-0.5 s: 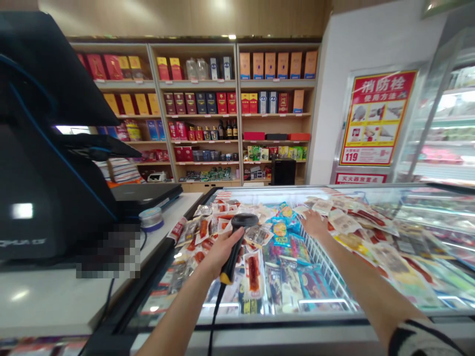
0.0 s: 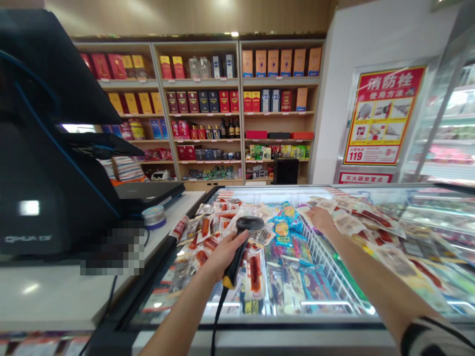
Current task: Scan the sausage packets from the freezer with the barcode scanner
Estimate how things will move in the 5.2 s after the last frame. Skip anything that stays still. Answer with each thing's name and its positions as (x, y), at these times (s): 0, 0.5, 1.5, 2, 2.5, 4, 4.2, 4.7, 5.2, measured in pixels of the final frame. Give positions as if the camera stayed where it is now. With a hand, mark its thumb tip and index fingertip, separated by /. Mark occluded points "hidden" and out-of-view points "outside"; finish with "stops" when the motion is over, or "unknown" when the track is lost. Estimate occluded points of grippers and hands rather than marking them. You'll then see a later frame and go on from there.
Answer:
black and yellow barcode scanner: (240, 247) (248, 249) (256, 259) (242, 257) (220, 247) (316, 224) (361, 227) (358, 229) (335, 241)
white-backed sausage packet: (307, 214) (306, 213) (302, 212) (301, 212) (268, 217) (255, 207) stops
red sausage packet: hidden hidden hidden hidden (329, 223) (329, 223) (329, 223) (331, 221) (287, 227)
left hand: (247, 232)/(249, 244) (255, 233)/(256, 244) (268, 243)/(270, 257) (252, 243)/(252, 257) (228, 231)/(231, 245) unknown
right hand: (309, 215)/(310, 218) (304, 212)/(307, 210) (301, 210)/(304, 207) (300, 210)/(303, 207) (267, 215)/(270, 213) (319, 216)/(307, 218) (359, 216)/(356, 220) (356, 217)/(354, 222) (331, 228)/(326, 235)

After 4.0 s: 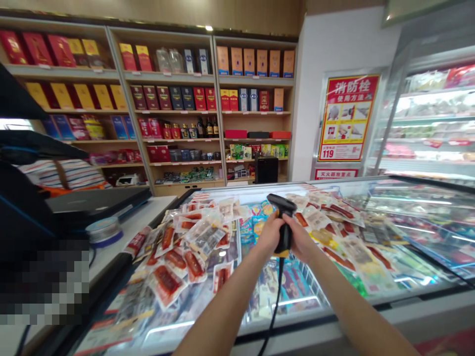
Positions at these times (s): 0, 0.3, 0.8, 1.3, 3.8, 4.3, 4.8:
black and yellow barcode scanner: (284, 223) (326, 222) (324, 224) (302, 239) (185, 269) (187, 268) (196, 260)
red sausage packet: (301, 220) (301, 220) (303, 217) (260, 228) hidden hidden hidden
right hand: (286, 216)/(276, 218) (324, 212)/(322, 216) (322, 213)/(321, 218) (299, 226)/(295, 234) unknown

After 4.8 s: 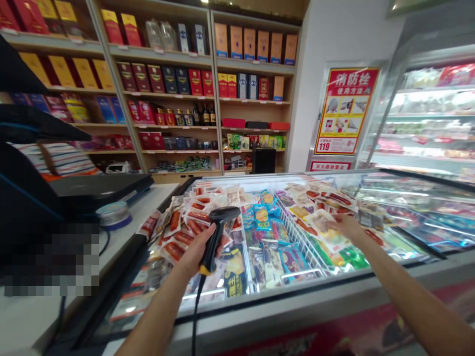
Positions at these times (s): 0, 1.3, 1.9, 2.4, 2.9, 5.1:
black and yellow barcode scanner: (215, 237) (220, 238) (192, 238) (130, 255) (193, 237) (157, 235)
white-backed sausage packet: (325, 222) (264, 202) (264, 203) (229, 206) (237, 218) (237, 218)
left hand: (216, 226)/(223, 238) (216, 220)/(234, 229) (191, 224)/(204, 233) (131, 240)/(145, 248) (196, 224)/(205, 234) (150, 222)/(167, 232)
right hand: (326, 222)/(330, 222) (271, 205)/(273, 208) (270, 201)/(272, 205) (237, 201)/(236, 199) (292, 213)/(296, 208) (251, 197)/(250, 195)

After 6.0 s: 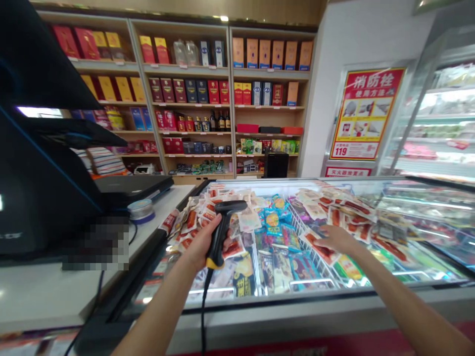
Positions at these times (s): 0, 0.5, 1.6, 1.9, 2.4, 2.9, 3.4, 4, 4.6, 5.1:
black and yellow barcode scanner: (221, 230) (226, 237) (226, 237) (226, 235) (202, 229) (150, 247) (192, 231) (214, 233) (222, 240) (226, 237)
red sausage packet: (321, 246) (292, 214) (278, 203) (279, 203) (272, 201) (239, 200) (258, 208) stops
white-backed sausage packet: hidden hidden hidden hidden hidden hidden (306, 198) (296, 201) (276, 197) (275, 204)
left hand: (222, 217)/(231, 226) (228, 221)/(237, 233) (227, 222)/(236, 234) (229, 219)/(237, 229) (205, 216)/(212, 228) (154, 232)/(160, 246) (196, 219)/(204, 230) (218, 218)/(225, 235) (225, 224)/(233, 237) (229, 222)/(236, 235)
right hand: (316, 239)/(318, 231) (286, 205)/(288, 207) (282, 199)/(282, 202) (282, 199)/(284, 201) (278, 197)/(278, 200) (249, 195)/(250, 200) (306, 204)/(312, 202) (294, 201)/(294, 198) (275, 193)/(276, 190) unknown

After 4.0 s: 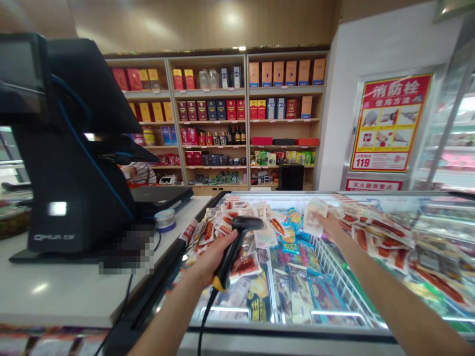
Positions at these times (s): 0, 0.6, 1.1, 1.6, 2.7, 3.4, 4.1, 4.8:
black and yellow barcode scanner: (233, 248) (241, 256) (244, 253) (217, 254) (246, 238) (278, 254) (270, 252) (246, 250)
white-backed sausage packet: (315, 218) (293, 212) (292, 219) (292, 225) (286, 230) stops
white-backed sausage packet: hidden hidden hidden (327, 213) (321, 218) (318, 216) (318, 213) (306, 239)
left hand: (237, 233)/(243, 250) (243, 239)/(251, 254) (247, 237)/(254, 252) (222, 237)/(228, 251) (249, 225)/(254, 235) (281, 237)/(288, 256) (272, 235)/(281, 248) (248, 233)/(255, 247)
right hand: (313, 217)/(313, 214) (292, 208)/(293, 205) unknown

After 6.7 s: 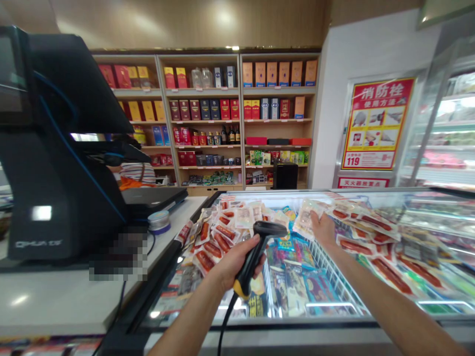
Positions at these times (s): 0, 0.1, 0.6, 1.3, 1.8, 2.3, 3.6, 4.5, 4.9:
black and yellow barcode scanner: (255, 255) (257, 254) (257, 252) (213, 252) (238, 251) (251, 252) (252, 244) (196, 256) (244, 251)
white-backed sausage packet: (308, 220) (308, 220) (311, 217) (275, 221) (280, 222) (280, 222) hidden hidden hidden
small red sausage packet: hidden hidden hidden hidden hidden (329, 222) (303, 215) (266, 219) (273, 216)
left hand: (258, 237)/(266, 250) (260, 237)/(267, 251) (260, 237)/(266, 252) (217, 233)/(225, 245) (240, 236)/(246, 248) (254, 236)/(261, 248) (257, 232)/(261, 246) (203, 237)/(208, 253) (249, 236)/(253, 250)
right hand: (313, 212)/(312, 214) (313, 213)/(312, 215) (316, 210)/(315, 211) (283, 210)/(285, 205) (325, 224)/(322, 219) (325, 226)/(325, 223) (305, 224)/(298, 206) (272, 211)/(273, 204) (361, 234)/(355, 223)

